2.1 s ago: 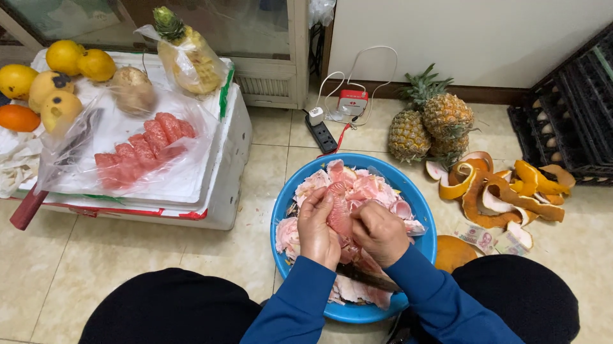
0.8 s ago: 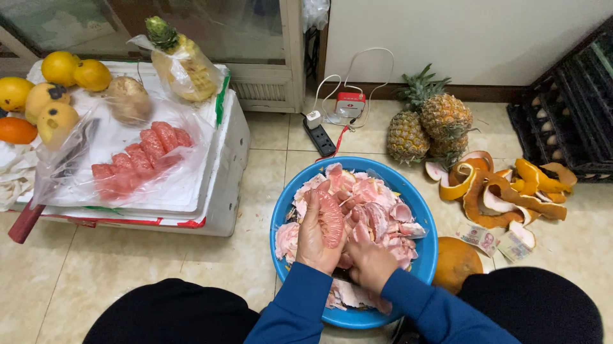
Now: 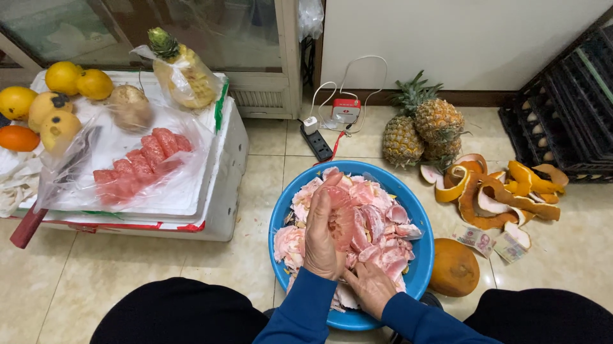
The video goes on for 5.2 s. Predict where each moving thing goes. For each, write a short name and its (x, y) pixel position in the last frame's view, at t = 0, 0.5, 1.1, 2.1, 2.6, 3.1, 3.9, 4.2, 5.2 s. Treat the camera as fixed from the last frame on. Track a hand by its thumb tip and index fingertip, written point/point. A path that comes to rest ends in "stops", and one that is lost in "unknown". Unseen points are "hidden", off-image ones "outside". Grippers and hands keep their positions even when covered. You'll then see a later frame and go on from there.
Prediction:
peeled pink pomelo segment: (340, 218) (327, 217) (323, 211) (312, 211) (308, 209) (306, 208) (322, 202) (336, 217) (323, 198)
knife with brown wooden handle: (353, 272) (356, 273) (386, 258) (383, 252) (359, 277) (356, 261) hidden (401, 200) hidden
left hand: (322, 192)/(338, 176) (302, 189)/(322, 176) (306, 183)/(317, 170) (290, 185)/(305, 178) (282, 187)/(298, 177) (279, 194)/(288, 182) (304, 193)/(312, 180) (324, 186)/(327, 173) (305, 192)/(312, 178)
right hand: (354, 283)/(341, 268) (354, 281)/(348, 253) (380, 253)/(377, 212) (377, 254)/(378, 218) (347, 285)/(349, 241) (345, 280)/(347, 239) (351, 250)/(341, 218) (410, 201)/(403, 172) (349, 253)/(350, 209)

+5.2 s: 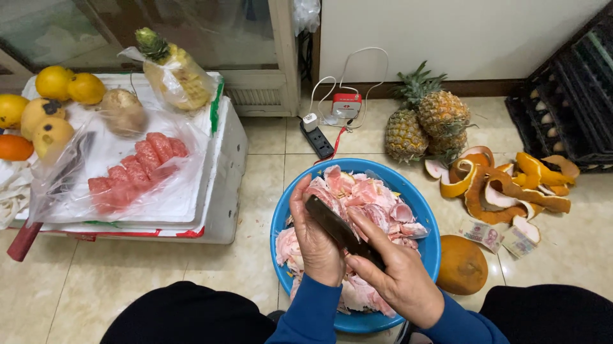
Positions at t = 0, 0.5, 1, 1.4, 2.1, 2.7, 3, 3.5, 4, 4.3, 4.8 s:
peeled pink pomelo segment: (324, 203) (317, 206) (324, 204) (334, 225) (320, 221) (336, 229) (333, 225) (341, 226) (339, 224) (336, 228) (330, 222)
knife with brown wooden handle: (369, 255) (371, 267) (357, 252) (384, 237) (398, 244) (365, 239) (382, 232) (373, 237) (373, 236) (368, 237) (394, 224)
left hand: (305, 198)/(312, 181) (292, 197)/(304, 177) (309, 205)/(307, 184) (314, 195)/(332, 177) (296, 196)/(310, 184) (313, 204)/(324, 184) (315, 203)/(327, 182) (323, 202)/(333, 181) (320, 197)/(334, 183) (319, 196)/(334, 180) (311, 196)/(324, 184)
right hand: (352, 260)/(353, 213) (357, 276)/(355, 226) (343, 260)/(343, 214) (381, 229)/(359, 204) (390, 243)/(381, 227) (362, 243)/(347, 203) (381, 224)/(368, 188) (373, 240)/(353, 199) (374, 243)/(355, 194) (363, 247)/(352, 206) (388, 217)/(381, 186)

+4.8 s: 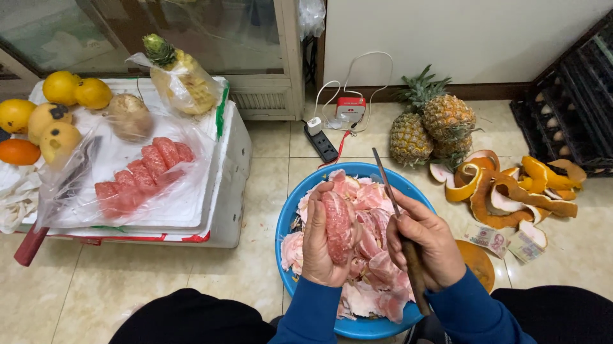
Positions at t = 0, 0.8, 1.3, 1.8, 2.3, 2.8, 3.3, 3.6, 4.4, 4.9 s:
peeled pink pomelo segment: (337, 227) (323, 213) (328, 216) (333, 235) (333, 225) (333, 229) (341, 235) (345, 235) (354, 248) (359, 248)
knife with brown wooden handle: (402, 229) (363, 270) (362, 264) (364, 255) (365, 261) (368, 261) (373, 259) (378, 263) (381, 259) (393, 250)
left hand: (318, 201)/(331, 189) (293, 201)/(312, 186) (299, 205)/(314, 188) (302, 203)/(317, 190) (307, 205)/(319, 190) (304, 203)/(323, 189) (317, 205)/(333, 188) (326, 208)/(333, 186) (343, 217)/(347, 200) (350, 220)/(357, 207)
right hand: (396, 223)/(388, 191) (347, 278)/(346, 225) (349, 275)/(345, 221) (354, 266)/(348, 222) (353, 271)/(347, 222) (365, 272)/(354, 219) (360, 271)/(357, 214) (366, 273)/(358, 217) (373, 270)/(362, 220) (395, 259)/(377, 223)

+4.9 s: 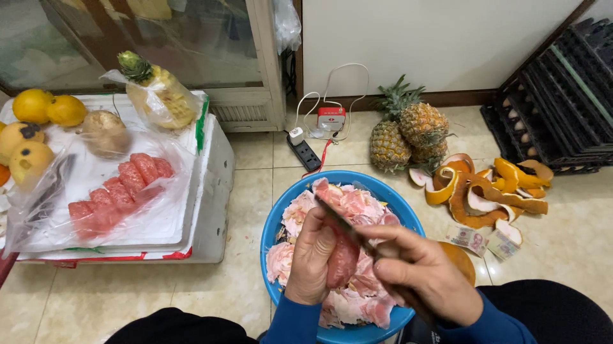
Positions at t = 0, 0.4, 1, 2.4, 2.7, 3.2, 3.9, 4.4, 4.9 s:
peeled pink pomelo segment: (342, 256) (344, 256) (347, 260) (322, 239) (319, 240) (300, 239) (299, 251) (227, 245) (130, 164)
knife with brown wooden handle: (375, 256) (393, 261) (385, 245) (363, 291) (363, 291) (363, 291) (363, 291) (363, 291) hidden
left hand: (332, 229)/(339, 215) (335, 228)/(353, 203) (347, 232)/(356, 208) (297, 205)/(310, 195) (293, 210)/(304, 200) (269, 219)/(279, 206) (267, 235)/(277, 220) (189, 253)/(178, 227) (171, 247)/(178, 229)
right hand: (377, 265)/(359, 230) (387, 273)/(362, 210) (374, 256)/(361, 216) (336, 250)/(335, 241) (338, 247)/(340, 248) (377, 222)/(377, 236) (325, 254)/(314, 227) (243, 240)/(238, 222) (122, 160)/(128, 149)

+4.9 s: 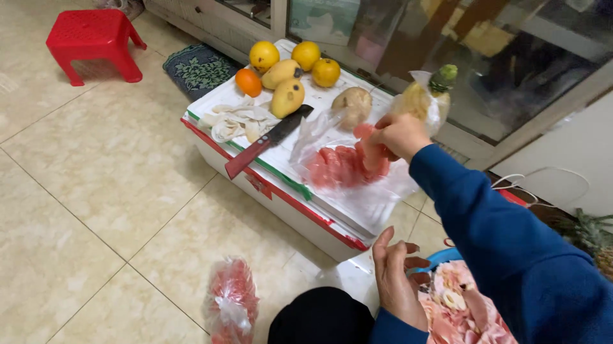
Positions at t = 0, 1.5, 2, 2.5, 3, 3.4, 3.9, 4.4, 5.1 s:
pomelo segment with pale membrane: hidden hidden (481, 297) (484, 293) (521, 314) (525, 327) (520, 329) (520, 325) outside
left hand: (399, 245)/(393, 229) (468, 280)/(461, 268) (501, 307)/(472, 287) (484, 286)/(487, 280) (529, 291)/(535, 290) (536, 302)/(535, 300) (531, 303)/(531, 304) (522, 299)/(521, 298) (552, 335)/(543, 321)
right hand: (372, 141)/(374, 134) outside outside outside outside outside outside outside outside

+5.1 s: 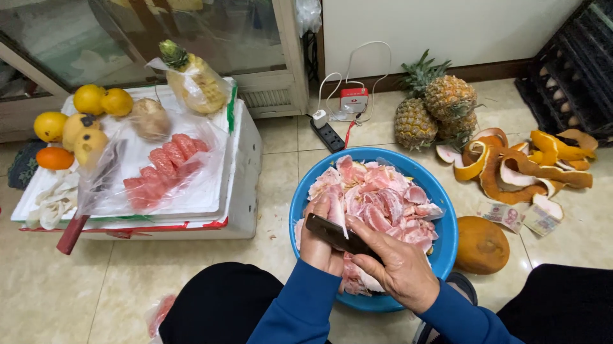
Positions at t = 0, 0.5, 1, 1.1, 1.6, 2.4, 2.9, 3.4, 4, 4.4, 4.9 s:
knife with brown wooden handle: (364, 246) (373, 234) (382, 258) (381, 255) (378, 252) (392, 234) (404, 223) (394, 231) (401, 228) (406, 228) (408, 223)
pomelo segment with pale membrane: (335, 212) (338, 227) (329, 216) (327, 215) (332, 221) (343, 235) (350, 235) (352, 241) (356, 251) (360, 246) (362, 252)
left hand: (322, 197)/(329, 188) (334, 198)/(341, 192) (321, 196)/(326, 188) (318, 196)/(322, 187) (323, 198)/(328, 194) (338, 204)/(346, 201) (349, 205)/(358, 194) (351, 212)/(356, 203) (361, 224)/(368, 213) (364, 218)/(368, 211) (377, 240)/(372, 225)
right hand: (356, 261)/(354, 220) (374, 245)/(360, 214) (372, 268)/(367, 220) (370, 269)/(368, 223) (367, 266)/(362, 223) (387, 237)/(368, 207) (400, 220)/(385, 193) (391, 228)/(376, 204) (402, 223)/(381, 203) (411, 222)/(386, 203) (411, 220)/(392, 199)

